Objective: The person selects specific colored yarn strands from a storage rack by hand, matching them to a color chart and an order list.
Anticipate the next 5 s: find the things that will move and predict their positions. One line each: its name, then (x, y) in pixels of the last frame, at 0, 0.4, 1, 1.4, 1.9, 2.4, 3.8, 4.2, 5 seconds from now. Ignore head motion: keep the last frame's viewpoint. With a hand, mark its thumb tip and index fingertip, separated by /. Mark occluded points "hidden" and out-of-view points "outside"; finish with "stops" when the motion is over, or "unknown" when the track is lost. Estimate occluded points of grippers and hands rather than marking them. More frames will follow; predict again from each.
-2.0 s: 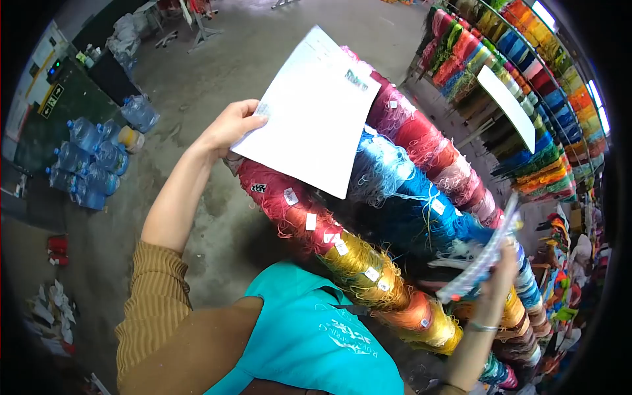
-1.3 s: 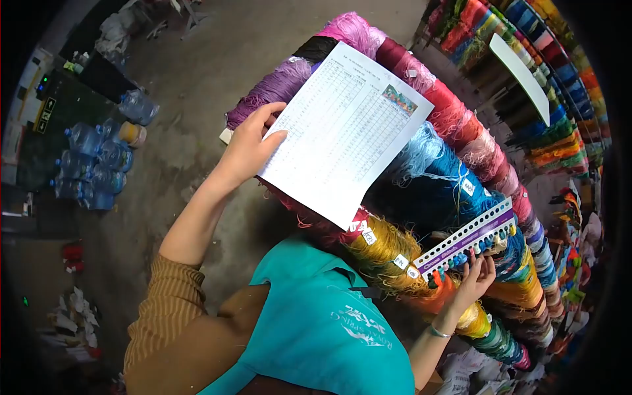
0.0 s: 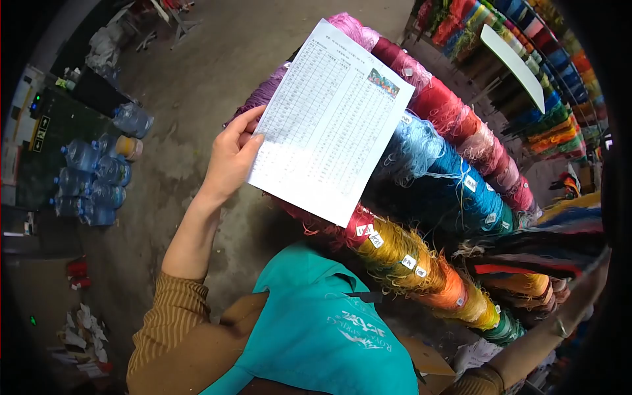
printed paper order list: (330, 123) (333, 112) (348, 109) (319, 113) (333, 117) (393, 122) stops
purple and white thread card with yarn samples: (553, 247) (570, 275) (539, 356) (509, 293) stops
left hand: (264, 139)/(266, 113) (261, 133)/(267, 111) (263, 126)/(266, 104) (242, 122)/(244, 100) (258, 103)/(261, 80) (460, 177)/(476, 166) (457, 170)/(470, 158) (439, 167)/(469, 159) (438, 169)/(469, 158)

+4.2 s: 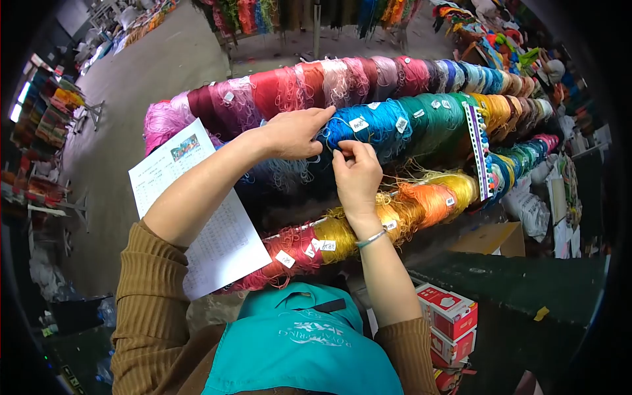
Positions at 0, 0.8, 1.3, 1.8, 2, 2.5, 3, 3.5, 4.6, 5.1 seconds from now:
bunch of blue yarn strands: hidden (337, 136) (337, 137) (344, 141) (346, 143) (354, 151) (357, 162) (377, 252) (380, 186) (364, 158)
left hand: (315, 143)/(332, 107) (315, 145)/(331, 107) (314, 145)/(330, 107) (317, 142)/(331, 107) (341, 112)/(333, 112) (354, 118)/(333, 121) (355, 119)/(332, 123) (354, 114)/(328, 122) (344, 112)/(327, 123) (345, 113)/(326, 123)
right hand: (337, 153)/(340, 150) (344, 148)/(343, 147) (336, 146)/(338, 149) (354, 152)/(357, 154) (357, 155)/(359, 157) (363, 162)/(365, 161) (372, 184)/(365, 187) (402, 348)/(401, 351) (340, 152)/(345, 152) (348, 157)/(352, 157)

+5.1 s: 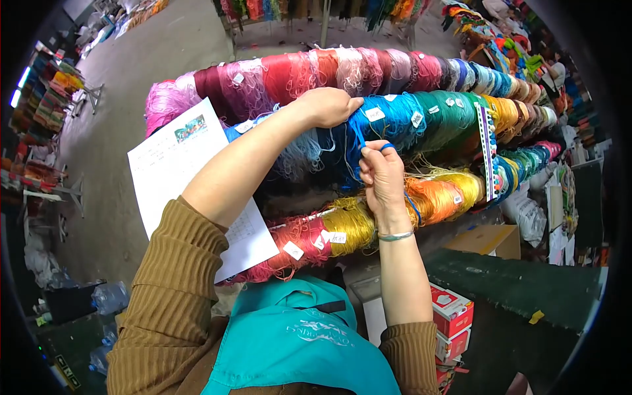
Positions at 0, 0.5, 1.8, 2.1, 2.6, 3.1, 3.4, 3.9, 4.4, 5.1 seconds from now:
bunch of blue yarn strands: (380, 150) (375, 147) (375, 148) (376, 148) (381, 150) (378, 163) (393, 226) (393, 306) (439, 275) (381, 161)
right hand: (364, 147)/(368, 148) (368, 140)/(363, 143) (353, 144)/(358, 146) (355, 143)/(358, 146) (380, 154)/(385, 155) (380, 169)/(375, 172) (402, 258)/(395, 263) (422, 378)/(417, 382) (444, 267)/(443, 269) (356, 154)/(356, 156)

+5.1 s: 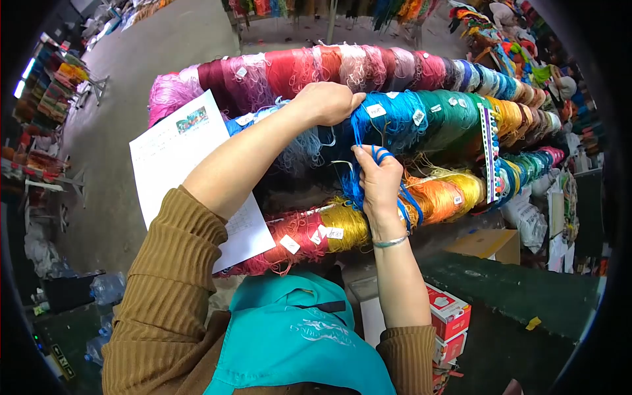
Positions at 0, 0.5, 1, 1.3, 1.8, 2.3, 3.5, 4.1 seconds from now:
bunch of blue yarn strands: (381, 158) (383, 158) (412, 262) (403, 285) (413, 324) hidden (398, 162) (395, 156)
right hand: (356, 150)/(356, 152) (371, 155)/(368, 160) (417, 294)/(410, 298) (420, 329)/(419, 335) (452, 393)/(453, 393) (447, 365)/(449, 361) (372, 156)/(376, 158) (375, 152)/(378, 151)

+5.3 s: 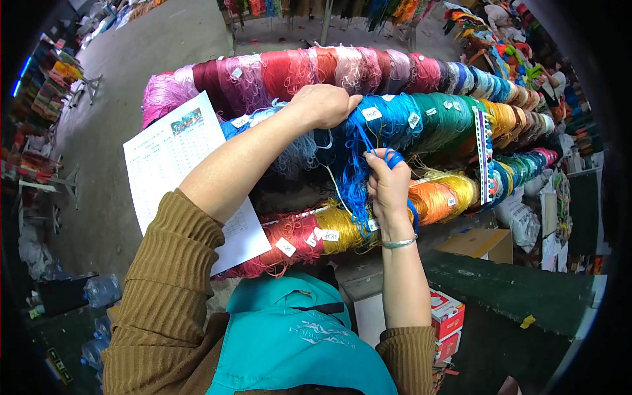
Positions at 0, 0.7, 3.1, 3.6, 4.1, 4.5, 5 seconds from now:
bunch of blue yarn strands: (391, 159) (385, 166) (395, 383) outside (391, 351) (400, 341) (447, 366)
left hand: (361, 98)/(333, 111) (361, 98)/(334, 111) (327, 155)/(344, 151) (387, 199)/(395, 197) (401, 201)/(396, 200) (349, 197)/(359, 190) (372, 183)/(370, 176)
right hand: (369, 155)/(370, 158) (375, 167)/(376, 167) outside outside (409, 379)/(408, 378) (425, 359)/(422, 359) (464, 388)/(463, 387)

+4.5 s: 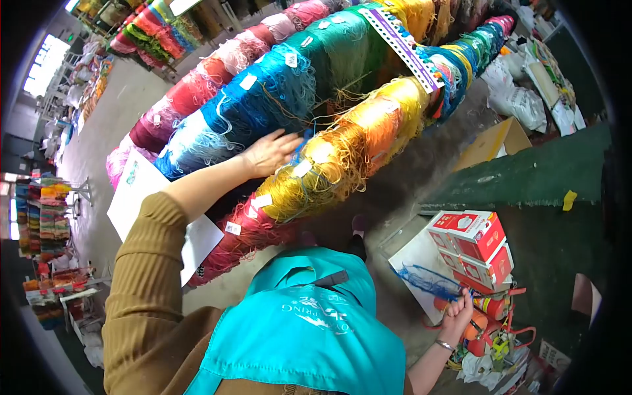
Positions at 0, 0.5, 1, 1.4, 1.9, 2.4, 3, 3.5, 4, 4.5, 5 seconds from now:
bunch of blue yarn strands: (433, 282) (475, 297) (491, 259) (468, 203) (462, 198) (505, 169) (520, 224) (499, 207) (521, 196) (553, 160) (579, 261)
left hand: (290, 161)/(297, 150) (290, 136)/(289, 132) (475, 271)/(476, 262) (354, 241)/(354, 251) (300, 251)/(303, 259) (306, 257)/(309, 246) (429, 253)/(437, 250) (357, 254)/(366, 252) (312, 258)/(320, 254) (336, 252)/(336, 247) (511, 275)/(522, 245)
right hand: (469, 292)/(466, 293) (509, 321)/(508, 320) (509, 271)/(503, 273) (574, 188)/(571, 171) unknown

